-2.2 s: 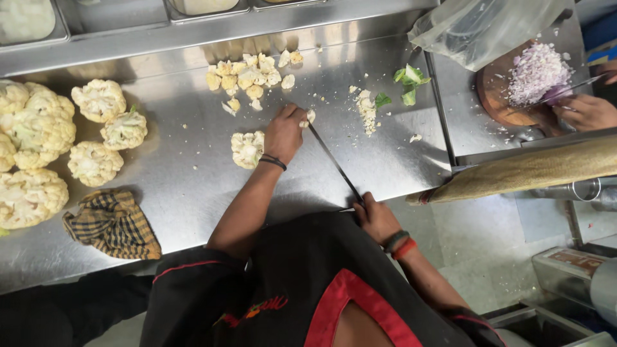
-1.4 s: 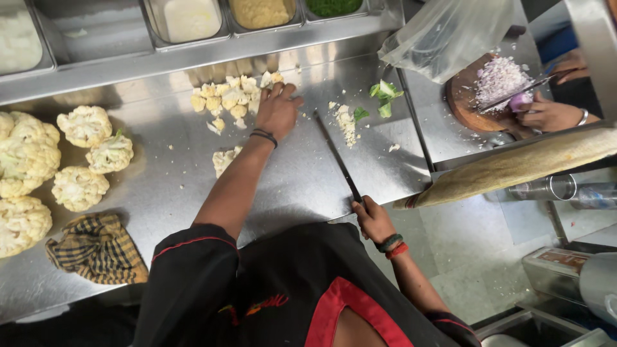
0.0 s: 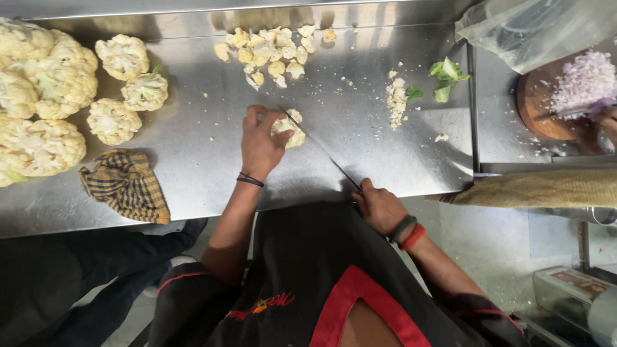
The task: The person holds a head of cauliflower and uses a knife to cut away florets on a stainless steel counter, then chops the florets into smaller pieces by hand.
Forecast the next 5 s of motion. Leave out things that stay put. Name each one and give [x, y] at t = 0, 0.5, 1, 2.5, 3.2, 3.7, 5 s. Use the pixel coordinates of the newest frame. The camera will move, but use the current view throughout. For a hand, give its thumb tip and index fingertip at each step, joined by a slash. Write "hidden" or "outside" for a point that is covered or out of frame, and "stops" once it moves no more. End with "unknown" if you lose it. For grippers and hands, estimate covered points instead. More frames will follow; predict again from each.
long black-handled knife: [326, 153] [338, 155] [338, 139] [325, 39] [386, 123] [394, 119] [340, 118]
partly cut cauliflower head: [288, 128] [281, 123] [293, 122] [278, 115] [267, 115] [267, 115] [323, 127]
small cauliflower floret: hidden [301, 115] [320, 88] [320, 88] [341, 38] hidden hidden
left hand: [290, 132]/[283, 117] [282, 129]/[274, 108] [289, 129]/[292, 110] [277, 123]/[282, 111] [336, 57]/[338, 29] [306, 53]/[321, 38] [320, 126]/[312, 114]
right hand: [357, 198]/[367, 193] [373, 198]/[381, 197] [366, 187]/[373, 189] [315, 111]/[324, 104] [384, 176]/[386, 182] [395, 166]/[394, 173] [355, 176]/[361, 178]

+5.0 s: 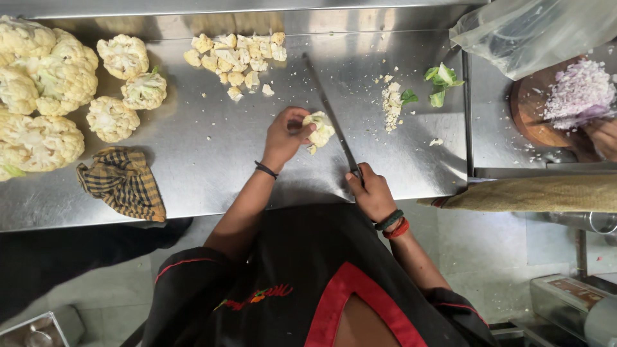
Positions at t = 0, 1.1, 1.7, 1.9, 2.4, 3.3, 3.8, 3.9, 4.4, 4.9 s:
long black-handled knife: [334, 120] [348, 121] [367, 113] [370, 121] [362, 114] [381, 123] [371, 139] [370, 137] [343, 164] [381, 141]
partly cut cauliflower head: [318, 129] [339, 129] [328, 140] [328, 140] [328, 140] [328, 140] [328, 140] [328, 140] [270, 91] [300, 131]
small cauliflower floret: hidden [323, 118] [346, 96] [349, 96] [350, 93] [350, 87] [284, 42] hidden hidden hidden
left hand: [315, 127]/[307, 116] [324, 128]/[317, 111] [339, 102]/[344, 89] [345, 102]/[350, 92] [347, 101]/[348, 91] [340, 92]/[355, 79] [286, 57]/[286, 42] [311, 90]/[313, 78] [290, 93]/[276, 78] [316, 130]/[305, 115]
right hand: [349, 175]/[355, 178] [355, 155]/[365, 151] [372, 166]/[380, 168] [378, 174]/[386, 175] [374, 169]/[386, 169] [384, 183]/[392, 187] [382, 187]/[390, 184] [381, 186]/[387, 185] [368, 202]/[369, 196] [390, 191]/[392, 197]

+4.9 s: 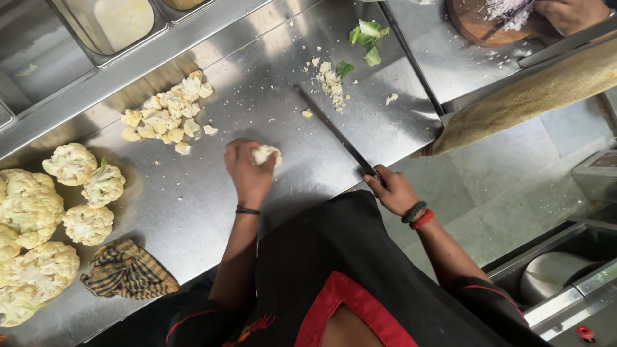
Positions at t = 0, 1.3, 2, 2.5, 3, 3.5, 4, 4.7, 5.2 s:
long black-handled knife: [338, 135] [303, 131] [264, 140] [262, 153] [258, 154] [260, 147] [338, 103] [322, 137] [324, 114]
partly cut cauliflower head: [266, 156] [274, 145] [262, 147] [266, 154] [268, 156] [283, 154] [305, 140] [284, 151] [253, 144]
cauliflower stem piece: hidden hidden hidden hidden hidden [270, 168] [269, 130] [318, 71] [318, 71]
left hand: [273, 154]/[256, 146] [276, 148]/[256, 140] [268, 157]/[252, 141] [269, 168]/[257, 152] [271, 169]/[260, 157] [278, 176]/[270, 168] [278, 137]/[259, 130] [284, 162]/[274, 137] [258, 154]/[237, 131]
right hand: [367, 178]/[373, 181] [333, 176]/[340, 177] [308, 181]/[315, 172] [304, 182]/[313, 172] [295, 182]/[302, 172] [306, 186]/[307, 176] [353, 163]/[360, 170] [347, 182]/[354, 176] [348, 165]/[353, 163]

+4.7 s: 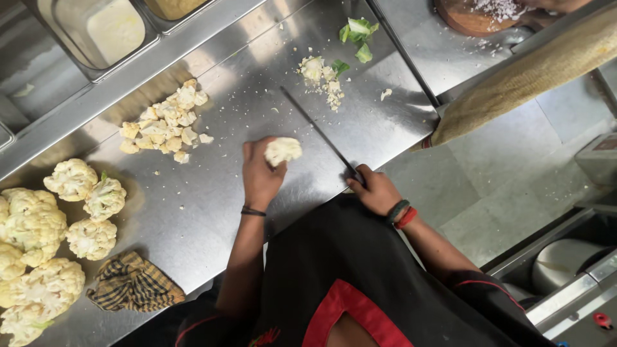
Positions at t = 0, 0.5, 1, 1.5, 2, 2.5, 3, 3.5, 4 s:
long black-handled knife: [322, 135] [322, 111] [368, 99] [304, 127] [308, 132] [325, 150] [345, 155] [311, 143] [304, 133]
partly cut cauliflower head: [283, 150] [252, 144] [245, 145] stops
cauliflower stem piece: [311, 68] [311, 68] [329, 60] [285, 136] [276, 132] [279, 135] [279, 137] [275, 146] [274, 147]
left hand: [284, 162]/[273, 137] [257, 154]/[235, 132] [327, 68]/[321, 47] [291, 136]/[288, 122] [293, 134]/[285, 121] [291, 133]/[285, 121] [286, 135]/[284, 122] [289, 138]/[281, 130] [290, 138]/[284, 131]
right hand: [349, 179]/[355, 173] [349, 162]/[354, 160] [377, 160]/[377, 165] [339, 168]/[346, 163] [342, 175]/[351, 172] [357, 190]/[365, 183] [379, 194]/[386, 192] [349, 179]/[358, 171] [350, 172]/[357, 161]

